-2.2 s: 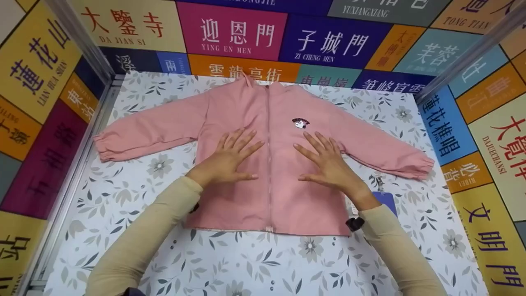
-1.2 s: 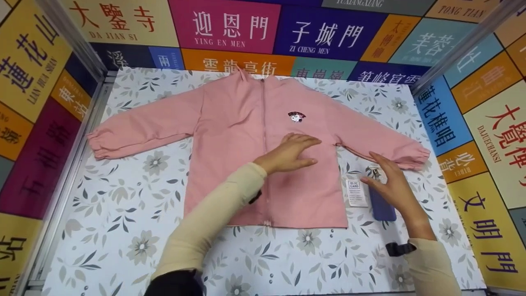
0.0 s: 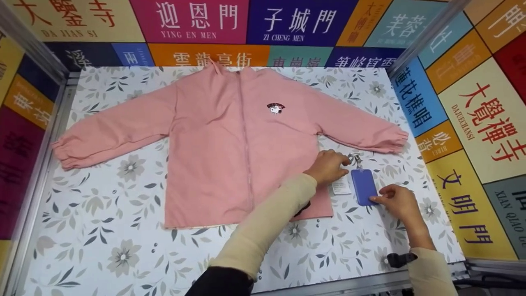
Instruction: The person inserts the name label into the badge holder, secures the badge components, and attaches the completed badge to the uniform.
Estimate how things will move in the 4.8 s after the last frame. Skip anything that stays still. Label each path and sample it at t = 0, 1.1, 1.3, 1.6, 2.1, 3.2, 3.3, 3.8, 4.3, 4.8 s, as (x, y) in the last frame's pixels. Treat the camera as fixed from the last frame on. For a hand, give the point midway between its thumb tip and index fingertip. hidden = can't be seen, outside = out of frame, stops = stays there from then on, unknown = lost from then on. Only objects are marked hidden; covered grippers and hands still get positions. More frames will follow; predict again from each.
blue badge holder frame with clear window: (364, 187) (364, 184) (364, 185) (366, 185) (373, 179) (332, 166) (326, 165) (293, 159) (271, 159) (257, 162)
solid blue badge back cover: (364, 187) (364, 184) (364, 185) (366, 185) (373, 179) (332, 166) (326, 165) (293, 159) (271, 159) (257, 162)
metal badge clip with clear strap: (358, 160) (358, 159) (358, 160) (358, 159) (372, 153) (327, 136) (321, 134) (290, 128) (269, 126) (256, 129)
left hand: (354, 164) (358, 169) (358, 169) (358, 167) (358, 162) (319, 145) (313, 144) (282, 139) (266, 138) (255, 139)
right hand: (380, 192) (379, 195) (379, 195) (380, 196) (389, 188) (351, 170) (345, 168) (314, 161) (293, 161) (279, 164)

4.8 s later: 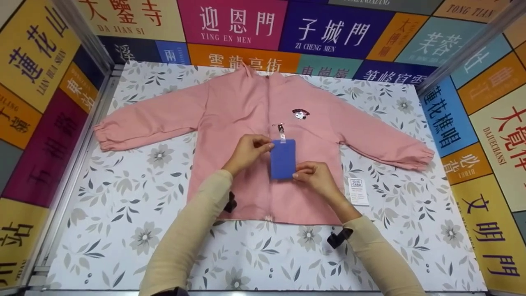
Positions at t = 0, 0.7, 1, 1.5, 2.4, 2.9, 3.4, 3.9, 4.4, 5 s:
blue badge holder frame with clear window: (283, 160) (276, 157) (271, 158) (260, 162) (259, 165) (260, 164) (261, 162) (267, 157) (267, 159) (267, 151)
solid blue badge back cover: (283, 160) (276, 157) (271, 158) (260, 162) (259, 165) (260, 164) (261, 162) (267, 157) (267, 154) (267, 151)
metal badge clip with clear strap: (281, 131) (280, 128) (281, 130) (281, 145) (282, 153) (283, 153) (283, 149) (285, 144) stops
right hand: (299, 168) (300, 162) (305, 147) (292, 139) (286, 149) (287, 149) (287, 146) (289, 140) stops

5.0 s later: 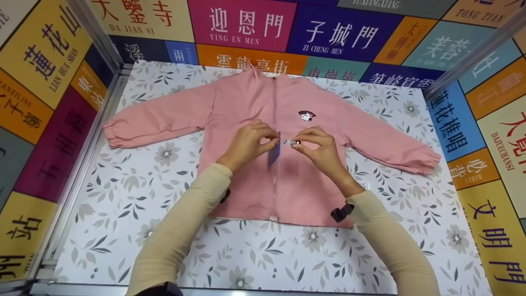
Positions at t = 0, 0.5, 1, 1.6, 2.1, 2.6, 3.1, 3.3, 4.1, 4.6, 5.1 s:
metal badge clip with clear strap: (293, 142) (293, 143) (293, 141) (293, 145) (299, 146) (302, 151) (301, 154) (302, 155) (313, 158) (343, 162) (333, 163)
left hand: (284, 135) (284, 136) (280, 146) (280, 161) (271, 160) (262, 154) (261, 151) (261, 150) (265, 147) (262, 149) (263, 152)
right hand: (298, 139) (298, 139) (297, 139) (296, 142) (302, 143) (306, 148) (305, 152) (306, 152) (318, 155) (348, 158) (338, 160)

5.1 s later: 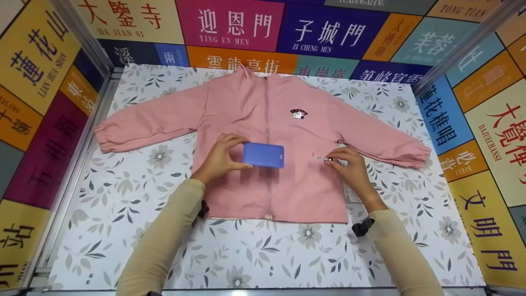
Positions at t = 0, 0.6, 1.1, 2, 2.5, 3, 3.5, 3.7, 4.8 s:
solid blue badge back cover: (263, 155) (266, 159) (267, 160) (266, 161) (267, 159) (269, 155) (269, 157) (270, 158) (275, 161)
metal badge clip with clear strap: (325, 160) (310, 155) stops
right hand: (330, 156) (316, 151) (314, 150) (313, 152) (312, 141) (290, 146) (287, 156) (288, 158) (291, 161)

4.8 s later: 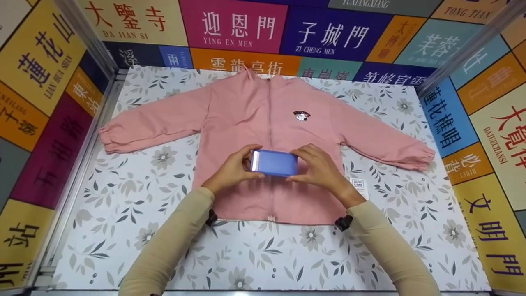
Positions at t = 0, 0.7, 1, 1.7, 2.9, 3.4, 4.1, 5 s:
blue badge holder frame with clear window: (270, 163) (270, 163) (264, 161) (252, 160) (255, 161) stops
solid blue badge back cover: (278, 163) (278, 164) (284, 163) (298, 163) (304, 175) stops
left hand: (267, 157) (266, 160) (261, 159) (249, 156) (252, 159) stops
right hand: (294, 163) (296, 162) (301, 162) (315, 161) (319, 174) (319, 174) (325, 163) (361, 171)

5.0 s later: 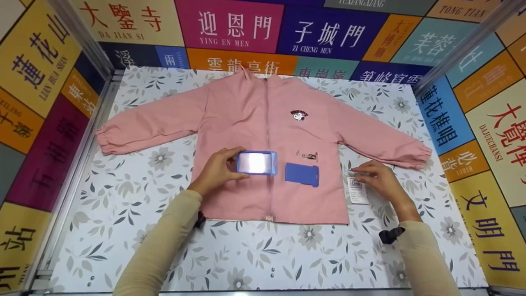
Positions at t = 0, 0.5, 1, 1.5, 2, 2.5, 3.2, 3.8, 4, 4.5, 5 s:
blue badge holder frame with clear window: (256, 163) (256, 163) (257, 164) (257, 164) (256, 163) (257, 163) (259, 159) (268, 158) stops
white printed name label: (358, 191) (358, 191) (358, 190) (359, 191) (357, 190) (358, 186) (339, 162) (308, 157) (303, 158) (299, 160) (297, 158)
left hand: (253, 160) (253, 160) (253, 161) (253, 161) (253, 160) (254, 160) (256, 155) (264, 155) stops
right hand: (359, 170) (360, 174) (359, 175) (360, 175) (364, 173) (367, 169) (355, 155) (325, 153) (319, 154) (315, 156) (313, 154)

